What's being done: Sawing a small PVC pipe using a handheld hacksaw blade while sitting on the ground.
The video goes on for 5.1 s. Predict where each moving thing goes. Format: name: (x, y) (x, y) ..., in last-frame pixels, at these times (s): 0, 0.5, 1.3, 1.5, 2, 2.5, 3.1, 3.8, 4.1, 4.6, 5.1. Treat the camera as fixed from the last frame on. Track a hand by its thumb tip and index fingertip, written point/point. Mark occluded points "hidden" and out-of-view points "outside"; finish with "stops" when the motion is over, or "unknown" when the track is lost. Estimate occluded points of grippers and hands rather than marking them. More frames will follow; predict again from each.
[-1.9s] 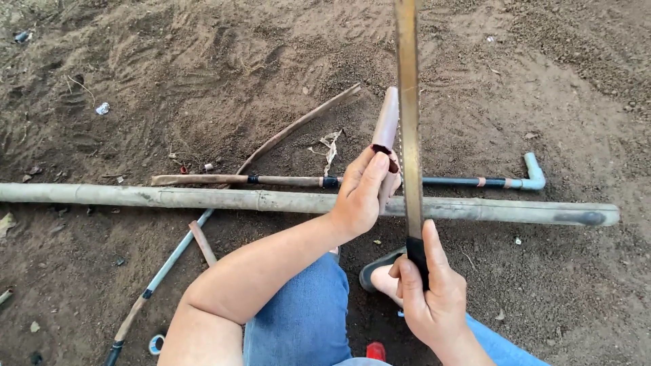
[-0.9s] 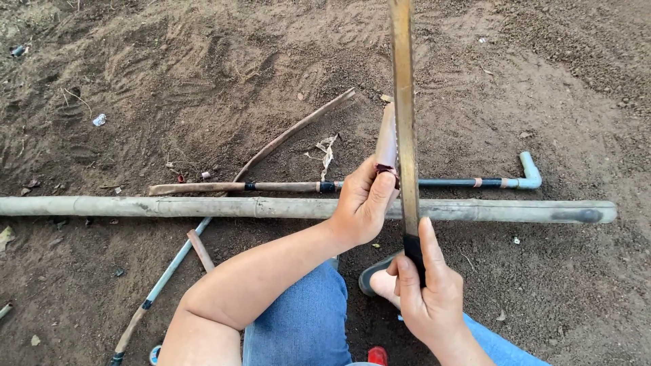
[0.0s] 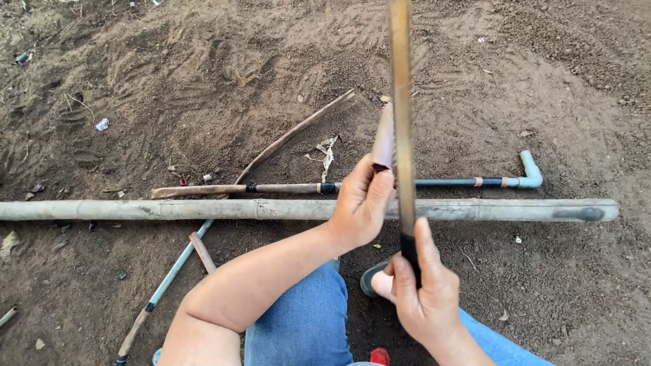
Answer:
hacksaw blade with black taped handle: (404, 137) (399, 140) (383, 155) (374, 169) (383, 158) (379, 157) (379, 157) (387, 157) (389, 156) (386, 162) (390, 157)
short pinkish PVC pipe piece: (381, 164) (379, 164) (359, 158) (347, 152) (357, 160) (355, 157) (356, 159) (364, 164) (367, 166) (362, 166) (371, 172)
left hand: (389, 178)/(397, 170) (395, 184)/(392, 174) (380, 171)/(380, 157) (372, 167)/(369, 166) (379, 174)/(376, 169) (370, 172)/(370, 160) (375, 176)/(373, 172) (378, 178)/(376, 176) (385, 181)/(382, 161) (388, 187)/(388, 179) (386, 188)/(383, 183)
right hand: (399, 265)/(422, 221) (397, 267)/(417, 223) (388, 275)/(404, 232) (386, 279)/(398, 238) (392, 276)/(406, 235) (385, 278)/(397, 238) (388, 279)/(400, 238) (388, 278)/(402, 237) (392, 277)/(404, 237) (394, 276)/(408, 236) (386, 281)/(406, 237)

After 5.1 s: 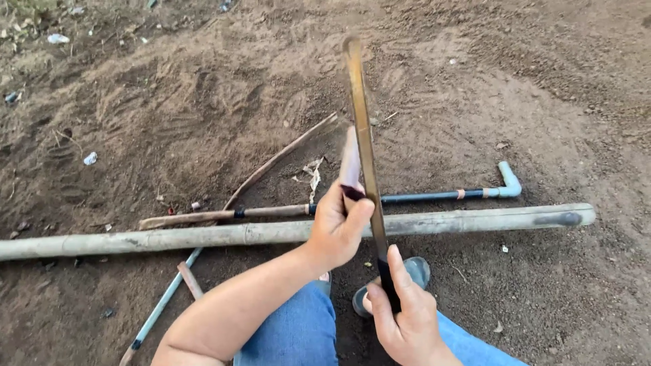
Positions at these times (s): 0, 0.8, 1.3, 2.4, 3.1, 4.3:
hacksaw blade with black taped handle: (369, 175) (359, 175) (362, 177) (368, 175) (376, 184) (394, 168)
short pinkish PVC pipe piece: (351, 189) (340, 186) (343, 184) (350, 192) (356, 199) (371, 213)
left hand: (366, 203)/(363, 199) (361, 206)/(362, 195) (360, 201)/(358, 197) (369, 212)/(365, 208) (378, 215)/(378, 189) (391, 229)/(383, 199)
right hand: (373, 294)/(389, 250) (370, 292)/(384, 250) (367, 295)/(383, 251) (371, 294)/(391, 248) (374, 298)/(397, 252) (379, 300)/(408, 254)

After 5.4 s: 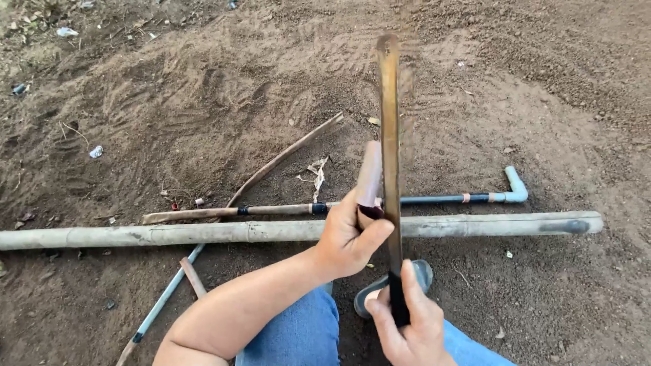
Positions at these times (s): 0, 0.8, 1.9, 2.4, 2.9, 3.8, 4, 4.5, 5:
hacksaw blade with black taped handle: (392, 181) (400, 158) (397, 171) (403, 160) (395, 174) (416, 159) (401, 178) (414, 159) (398, 178)
short pinkish PVC pipe piece: (369, 208) (380, 209) (376, 212) (381, 210) (373, 206) (390, 224) (378, 212) (389, 223) (375, 214)
left hand: (391, 225)/(382, 160) (395, 226)/(383, 173) (398, 234)/(392, 195) (397, 231)/(386, 185) (399, 233)/(388, 221) (407, 242)/(395, 233) (398, 230)/(389, 217) (407, 243)/(391, 232) (397, 232)/(392, 198)
right hand: (375, 302)/(408, 255) (380, 295)/(411, 248) (380, 298)/(413, 254) (381, 298)/(411, 253) (380, 299)/(412, 252) (386, 298)/(421, 252) (381, 301)/(413, 254) (389, 298)/(422, 252) (380, 302)/(413, 256)

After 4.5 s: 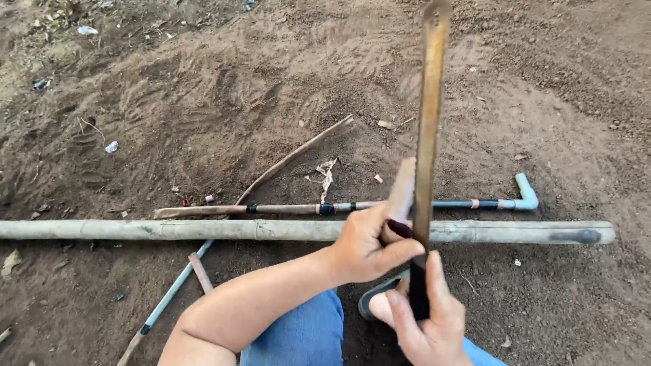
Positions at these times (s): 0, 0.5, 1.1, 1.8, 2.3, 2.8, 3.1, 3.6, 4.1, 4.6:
hacksaw blade with black taped handle: (425, 161) (408, 179) (408, 181) (408, 181) (425, 158) (396, 171) (408, 172) (435, 161) (408, 166) (401, 160)
short pinkish PVC pipe piece: (398, 224) (384, 214) (384, 210) (385, 218) (397, 227) (376, 215) (383, 216) (402, 229) (387, 198) (384, 196)
left hand: (415, 244)/(399, 233) (405, 233)/(402, 199) (409, 237)/(399, 229) (411, 240)/(396, 210) (413, 246)/(405, 227) (397, 231)/(389, 219) (404, 234)/(395, 225) (416, 247)/(406, 231) (378, 199)/(395, 216) (380, 198)/(390, 214)
right hand: (395, 299)/(430, 254) (386, 303)/(421, 258) (392, 301)/(425, 256) (387, 302)/(424, 255) (389, 297)/(429, 252) (378, 299)/(411, 251) (386, 295)/(421, 250) (392, 295)/(432, 249) (384, 298)/(419, 249) (390, 288)/(416, 240)

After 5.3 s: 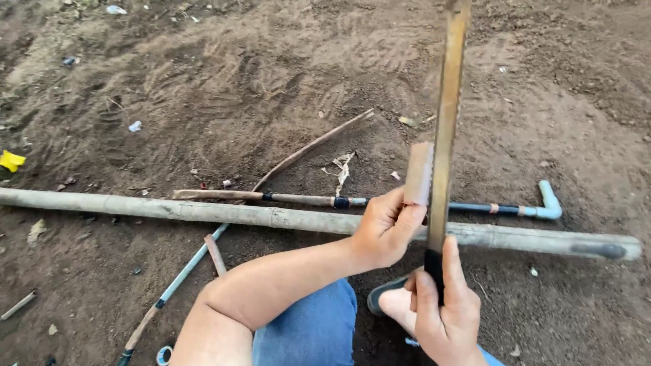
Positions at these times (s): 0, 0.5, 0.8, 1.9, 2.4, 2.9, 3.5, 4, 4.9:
hacksaw blade with black taped handle: (445, 150) (442, 164) (449, 165) (453, 150) (432, 168) (440, 157) (447, 154) (434, 166) (438, 170)
left hand: (415, 207)/(418, 212) (418, 206)/(423, 206) (425, 211)/(430, 207) (418, 212)/(422, 212) (410, 205)/(413, 210) (415, 214)/(417, 219) (417, 219)/(419, 222) (412, 213)/(416, 214) (419, 210)/(421, 214)

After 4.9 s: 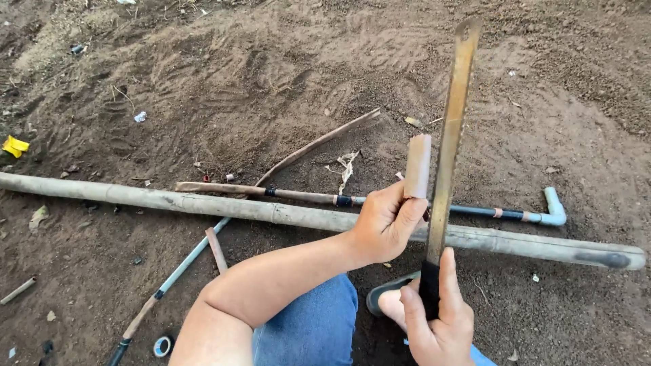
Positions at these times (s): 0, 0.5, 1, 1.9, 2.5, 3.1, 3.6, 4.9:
hacksaw blade with black taped handle: (446, 169) (449, 161) (443, 187) (453, 199) (440, 194) (471, 188) (456, 188) (436, 146)
short pinkish PVC pipe piece: (415, 194) (419, 203) (398, 165) (407, 167) (394, 163) (392, 166) (395, 172) (416, 188)
left hand: (425, 209)/(427, 213) (423, 211)/(424, 217) (390, 161)/(411, 182) (415, 192)/(426, 182) (414, 194)/(416, 171) (410, 183)/(410, 196) (419, 201)/(412, 195) (421, 201)/(420, 222)
right hand: (415, 293)/(454, 248) (414, 292)/(452, 246) (418, 313)/(455, 265) (422, 317)/(460, 271) (429, 317)/(435, 284) (442, 306)/(450, 276) (440, 304)/(453, 266) (430, 278)/(450, 234)

